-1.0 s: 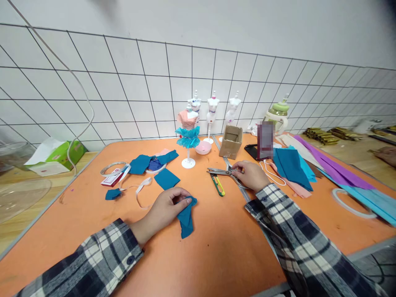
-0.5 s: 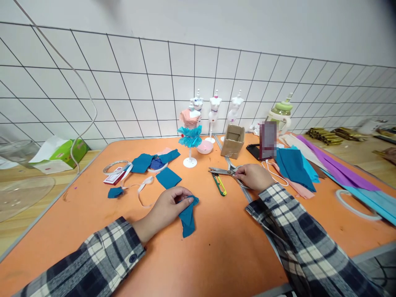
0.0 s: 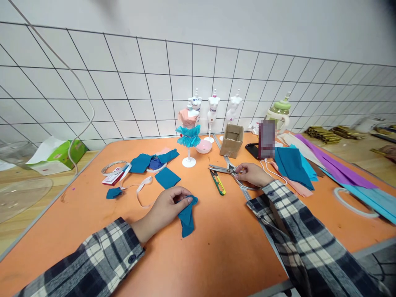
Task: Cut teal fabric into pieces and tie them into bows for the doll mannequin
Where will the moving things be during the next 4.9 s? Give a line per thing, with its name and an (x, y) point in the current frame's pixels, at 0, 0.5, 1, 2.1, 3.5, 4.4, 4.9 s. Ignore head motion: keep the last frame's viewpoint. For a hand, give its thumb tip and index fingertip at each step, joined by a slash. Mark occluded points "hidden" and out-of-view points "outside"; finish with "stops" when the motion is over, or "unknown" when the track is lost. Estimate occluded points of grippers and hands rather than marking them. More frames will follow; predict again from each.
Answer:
teal fabric piece for bow: (187, 216) (187, 216) (188, 216) (188, 217) (191, 209) (193, 191) (199, 184)
left hand: (193, 198)/(191, 199) (193, 198)/(191, 199) (193, 198)/(192, 200) (193, 199)/(193, 201) (192, 194)/(191, 194) (184, 183)/(186, 179) (182, 188)/(181, 184)
right hand: (235, 177)/(237, 174) (236, 181)/(239, 177) (237, 174)/(237, 172) (232, 175)/(239, 174) (202, 195)/(199, 175) (206, 194)/(197, 186) (209, 187)/(201, 178)

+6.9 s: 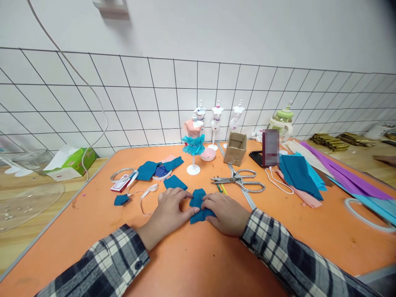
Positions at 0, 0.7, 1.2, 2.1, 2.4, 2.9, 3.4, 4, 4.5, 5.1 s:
teal fabric piece for bow: (199, 206) (198, 219) (196, 214) (192, 225) (191, 219) (187, 228) (190, 215) (193, 191) (194, 192) (195, 194)
left hand: (198, 207)/(193, 199) (195, 205)/(193, 206) (185, 195)/(185, 196) (196, 209)/(200, 204) (192, 200)/(190, 197) (189, 203)/(191, 204) (183, 193)/(185, 188) (196, 212)/(195, 216) (194, 211)/(196, 212) (194, 210)/(196, 211)
right hand: (208, 218)/(202, 211) (210, 229)/(204, 219) (210, 229)/(205, 218) (201, 237)/(198, 231) (202, 239)/(197, 231) (197, 244)/(195, 240) (200, 236)/(196, 229) (199, 215)/(199, 213) (205, 208)/(202, 208) (203, 208)/(203, 211)

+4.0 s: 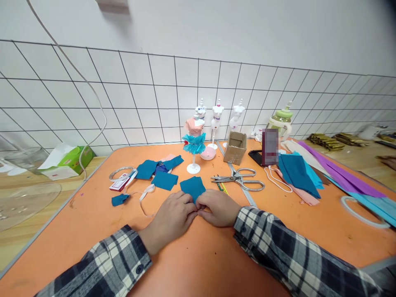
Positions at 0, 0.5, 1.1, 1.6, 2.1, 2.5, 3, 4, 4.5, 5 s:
teal fabric piece for bow: (194, 190) (195, 191) (196, 193) (195, 194) (198, 195) (197, 196) (198, 198) (200, 205) (199, 209) (196, 211)
right hand: (200, 213)/(200, 212) (206, 206)/(203, 206) (204, 206)/(204, 210) (204, 205)/(205, 209) (204, 205)/(207, 209) (205, 205)/(206, 208) (205, 207)/(204, 206) (205, 207)/(205, 205) (204, 206)/(205, 207) (204, 208)/(206, 208)

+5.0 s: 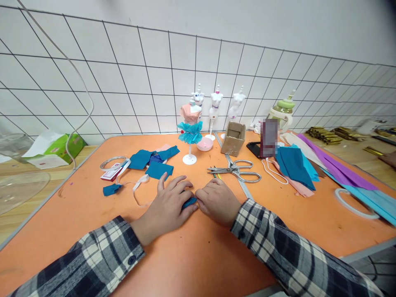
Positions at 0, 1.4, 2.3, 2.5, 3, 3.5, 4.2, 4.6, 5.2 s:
teal fabric piece for bow: (190, 202) (190, 189) (191, 192) (188, 189) (189, 181) (196, 184) (198, 183) (195, 186) (198, 186)
left hand: (196, 204)/(195, 201) (187, 191)/(187, 199) (188, 195)/(189, 201) (186, 191)/(188, 197) (191, 185)/(193, 192) (193, 191)/(195, 202) (193, 190)/(196, 198) (190, 188)/(195, 184) (193, 189)/(198, 186)
right hand: (198, 198)/(200, 199) (242, 167)/(234, 168) (237, 170)/(235, 171) (238, 169)/(238, 171) (191, 190)/(191, 193) (194, 188)/(196, 192) (195, 188)/(199, 192) (194, 188)/(196, 192) (195, 186)/(198, 189)

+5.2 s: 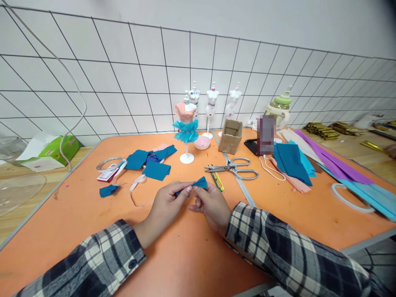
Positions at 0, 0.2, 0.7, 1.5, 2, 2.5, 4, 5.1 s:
teal fabric piece for bow: (195, 186) (194, 184) (190, 183) (192, 200) (194, 204) (196, 197) (191, 195) (191, 184)
left hand: (190, 188)/(195, 185) (191, 187)/(195, 183) (185, 187)/(185, 190) (188, 198)/(190, 202) (183, 203)/(189, 202) (186, 204)/(189, 202) (185, 188)/(186, 193) (194, 188)/(190, 188)
right hand: (192, 186)/(195, 188) (192, 185)/(195, 188) (189, 190)/(190, 192) (199, 190)/(191, 190) (192, 204)/(194, 200) (193, 203)/(185, 200) (200, 195)/(192, 195) (191, 190)/(192, 189)

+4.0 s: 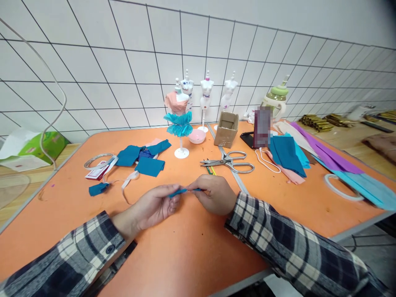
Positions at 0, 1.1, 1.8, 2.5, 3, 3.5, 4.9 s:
teal fabric piece for bow: (185, 191) (185, 180) (187, 178) (185, 179) (188, 177) (191, 190) (184, 193)
left hand: (179, 184)/(179, 189) (187, 184)/(184, 184) (183, 183)/(184, 182) (183, 183)/(183, 184) (177, 196)/(183, 194) (173, 188)/(186, 187) (184, 189)/(183, 197)
right hand: (194, 190)/(186, 191) (184, 186)/(186, 185) (189, 180)/(191, 182) (187, 182)/(188, 184) (189, 178)/(191, 182) (186, 188)/(189, 191) (186, 199)/(179, 188)

